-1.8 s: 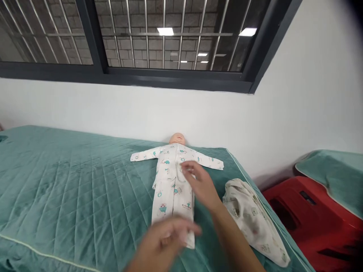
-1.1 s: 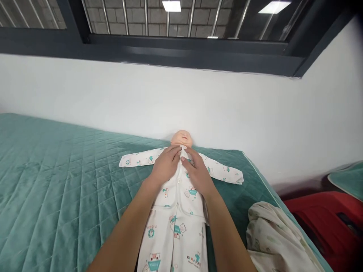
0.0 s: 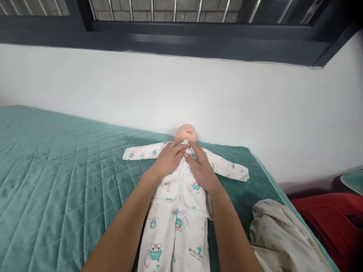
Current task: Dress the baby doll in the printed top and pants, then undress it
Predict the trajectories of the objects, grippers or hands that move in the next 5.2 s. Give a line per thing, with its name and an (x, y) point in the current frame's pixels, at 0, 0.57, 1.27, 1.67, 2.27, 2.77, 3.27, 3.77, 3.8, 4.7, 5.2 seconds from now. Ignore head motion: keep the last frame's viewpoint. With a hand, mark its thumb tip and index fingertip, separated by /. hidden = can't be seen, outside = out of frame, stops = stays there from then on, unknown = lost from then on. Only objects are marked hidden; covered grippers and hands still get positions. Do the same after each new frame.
left hand: (184, 149)/(190, 147) (183, 157)/(189, 158) (186, 159)/(187, 158) (186, 159)/(190, 158) (187, 156)/(186, 158) (184, 168)/(183, 173) (182, 177)/(185, 174) (181, 178)/(186, 174) (181, 178)/(185, 174) (161, 147)/(160, 149) (146, 149)/(146, 145)

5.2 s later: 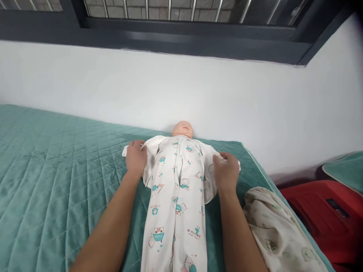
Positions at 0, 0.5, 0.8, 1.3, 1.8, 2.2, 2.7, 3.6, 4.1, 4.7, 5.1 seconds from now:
baby doll: (179, 174) (179, 174) (179, 174) (179, 174) (179, 174) (180, 172) (186, 172) (187, 174) (183, 174) stops
printed baby top: (180, 160) (180, 159) (179, 159) (178, 158) (173, 160) (155, 165) (157, 164) (155, 165) (181, 162) (182, 163) (203, 169)
left hand: (145, 145)/(145, 142) (156, 143)/(158, 139) (148, 142)/(153, 137) (148, 144)/(154, 138) (150, 144)/(152, 141) (145, 145)/(151, 139) (142, 150)/(149, 142) (143, 148)/(142, 146) (143, 148)/(143, 142) (146, 151)/(146, 142) (204, 150)/(200, 148)
right hand: (215, 156)/(218, 153) (204, 150)/(200, 144) (202, 147)/(198, 144) (205, 142)/(200, 136) (154, 149)/(153, 143) (157, 147)/(154, 141) (166, 140)/(161, 135) (165, 143)/(162, 137) (208, 154)/(202, 145) (210, 152)/(209, 149) (213, 151)/(209, 153)

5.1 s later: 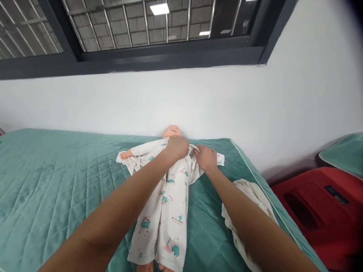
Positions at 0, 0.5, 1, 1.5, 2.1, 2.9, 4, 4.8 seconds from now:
baby doll: (168, 172) (164, 171) (164, 170) (164, 171) (163, 171) (161, 170) (161, 169) (150, 167)
printed baby top: (190, 166) (193, 165) (194, 166) (194, 166) (194, 168) (193, 165) (192, 165) (198, 164)
left hand: (187, 147)/(185, 147) (188, 151)/(190, 147) (190, 155)/(193, 150) unknown
right hand: (197, 149)/(195, 151) (203, 148)/(202, 152) (202, 150)/(201, 152) (209, 151)/(206, 153) (209, 154)/(206, 153) (208, 150)/(206, 148) (199, 152)/(198, 148) (168, 148)/(173, 141)

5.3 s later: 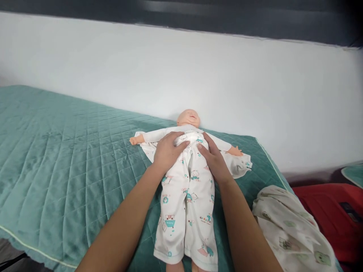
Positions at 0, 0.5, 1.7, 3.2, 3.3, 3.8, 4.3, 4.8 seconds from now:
printed baby pants: (188, 196) (187, 196) (185, 200) (186, 191) (185, 187) (183, 193) (183, 199) (182, 199)
left hand: (188, 141)/(186, 134) (183, 138)/(186, 137) (171, 152)/(168, 159) (166, 160)/(176, 151) (165, 156)/(175, 149) (161, 183)/(169, 180) (166, 180)/(171, 170) (178, 254)/(172, 211)
right hand: (199, 145)/(203, 133) (196, 147)/(199, 135) (201, 147)/(201, 157) (204, 171)/(203, 164) (201, 173)/(201, 162) (201, 173)/(204, 172) (200, 218)/(201, 217) (198, 208)/(195, 203)

